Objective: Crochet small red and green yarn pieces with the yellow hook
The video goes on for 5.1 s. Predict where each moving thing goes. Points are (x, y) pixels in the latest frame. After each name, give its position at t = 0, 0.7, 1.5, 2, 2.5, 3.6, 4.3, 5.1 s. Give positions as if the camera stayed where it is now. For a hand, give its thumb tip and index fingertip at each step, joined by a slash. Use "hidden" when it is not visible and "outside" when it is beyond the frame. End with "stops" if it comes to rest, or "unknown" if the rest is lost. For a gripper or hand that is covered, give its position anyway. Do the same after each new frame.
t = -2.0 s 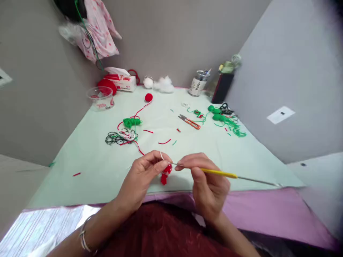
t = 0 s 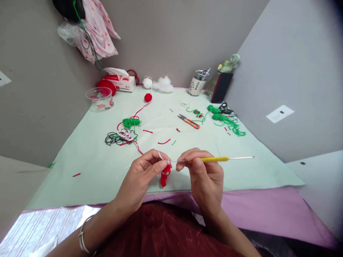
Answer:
yellow crochet hook: (213, 159) (214, 162) (217, 173) (212, 164) (205, 166) (200, 188) (210, 157) (213, 163)
left hand: (171, 158)/(169, 165) (170, 159)/(170, 169) (166, 159)/(168, 166) (173, 167)/(169, 161) (176, 168)/(166, 140) (171, 158)/(171, 144) (168, 154)/(168, 143) (168, 160)/(169, 145)
right hand: (194, 158)/(185, 161) (194, 162)/(185, 164) (189, 165)/(177, 168) (190, 162)/(182, 162) (180, 162)/(173, 162) (179, 170)/(169, 165) (189, 154)/(179, 154) (189, 162)/(177, 162)

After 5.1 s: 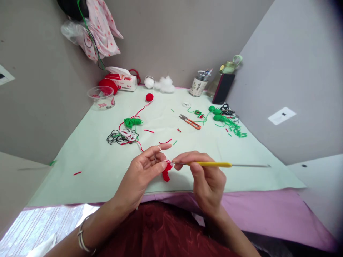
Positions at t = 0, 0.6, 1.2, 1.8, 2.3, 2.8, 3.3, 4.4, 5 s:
yellow crochet hook: (215, 164) (215, 160) (218, 169) (203, 200) (187, 202) (197, 199) (202, 195) (207, 184) (217, 173)
right hand: (190, 162)/(179, 162) (195, 160)/(184, 162) (190, 166)/(179, 167) (178, 175)/(168, 171) (175, 178)/(163, 169) (178, 175)/(171, 166) (177, 172)/(172, 165) (180, 170)/(172, 168) (193, 164)/(184, 164)

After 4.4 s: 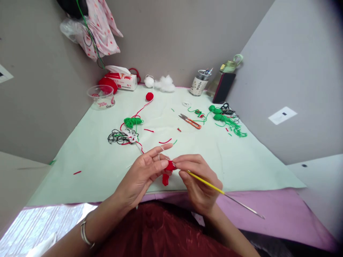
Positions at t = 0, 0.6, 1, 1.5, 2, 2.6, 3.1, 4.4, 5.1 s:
yellow crochet hook: (208, 184) (218, 173) (209, 168) (204, 163) (203, 157) (197, 153) (203, 157) (207, 155) (201, 197)
small red and white crochet piece: (168, 171) (167, 169) (169, 168) (170, 166) (169, 167) (168, 168) (169, 167) (169, 166) (168, 163)
left hand: (172, 158)/(172, 145) (170, 159)/(170, 144) (176, 160)/(174, 144) (174, 159)/(173, 144) (170, 156)/(171, 146) (167, 156)/(166, 158) (169, 154)/(173, 145) (172, 160)/(172, 149) (174, 162)/(171, 143)
right hand: (181, 169)/(173, 168) (193, 164)/(184, 163) (180, 162)/(174, 159) (182, 157)/(175, 158) (185, 155)/(179, 156) (184, 152)/(179, 155) (188, 156)/(182, 157) (190, 154)/(183, 157) (177, 172)/(166, 167)

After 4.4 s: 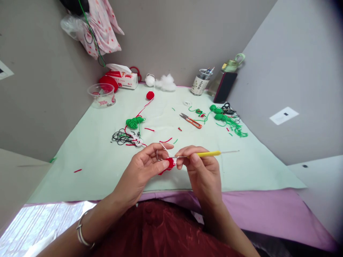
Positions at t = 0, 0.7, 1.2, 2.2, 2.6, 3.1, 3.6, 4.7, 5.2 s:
yellow crochet hook: (208, 154) (201, 196) (208, 165) (212, 158) (194, 199) (207, 173) (201, 157) outside (100, 129)
small red and white crochet piece: (170, 165) (169, 162) (171, 162) (165, 167) (169, 162) (169, 165) (169, 164) (40, 104) (117, 134)
tangle of green, white, black and red yarn: (130, 133) (130, 133) (130, 133) (130, 133) (130, 133) (132, 135) (133, 136) (129, 130) (132, 122)
left hand: (172, 159)/(173, 148) (174, 160)/(171, 142) (175, 159)/(173, 141) (170, 157)/(172, 145) (175, 161)/(172, 143) (175, 159)/(172, 141) (173, 157)/(173, 150) (39, 93)/(40, 102) (117, 129)/(110, 130)
right hand: (191, 153)/(184, 156) (178, 171)/(167, 166) (180, 159)/(172, 157) (191, 158)/(180, 159) (174, 171)/(164, 165) (179, 162)/(169, 159) (181, 153)/(173, 155) (174, 115)/(173, 118) (183, 125)/(185, 119)

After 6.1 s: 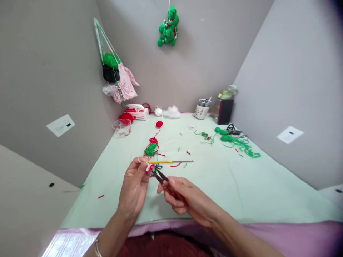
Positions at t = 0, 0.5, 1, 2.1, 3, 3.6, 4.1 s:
yellow crochet hook: (164, 162) (168, 161) (167, 159) (198, 186) (202, 175) (209, 202) (206, 179)
small red and white crochet piece: (150, 169) (153, 169) (152, 169) (172, 177) (173, 179) stops
orange thread snips: (168, 186) (167, 183) (169, 182) (195, 159) stops
left hand: (149, 159)/(145, 162) (154, 160)/(149, 165) (153, 160)/(149, 163) (177, 174)/(175, 166) (174, 174)/(175, 165) (177, 177)/(174, 165) (177, 176)/(177, 164)
right hand: (166, 177)/(159, 194) (164, 173)/(161, 188) (167, 170)/(162, 184) (176, 177)/(176, 179) (184, 172)/(178, 172) (183, 187)/(173, 184) (185, 174)/(177, 176)

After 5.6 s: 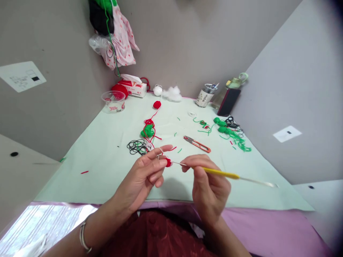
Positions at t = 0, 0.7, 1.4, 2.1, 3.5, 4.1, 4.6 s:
yellow crochet hook: (222, 173) (206, 169) (192, 201) (220, 167) (217, 176) (214, 162) (203, 192)
small red and white crochet piece: (167, 163) (174, 166) (171, 164) (168, 161) (167, 162) (171, 169) (171, 167)
tangle of green, white, black and red yarn: (144, 139) (144, 139) (144, 139) (147, 139) (151, 142) (151, 142) (154, 143)
right hand: (191, 165)/(180, 164) (183, 161)/(175, 163) (177, 173)/(168, 167) (192, 160)/(183, 160) (188, 166)/(180, 161) (194, 161)/(183, 163) (181, 171)/(171, 167)

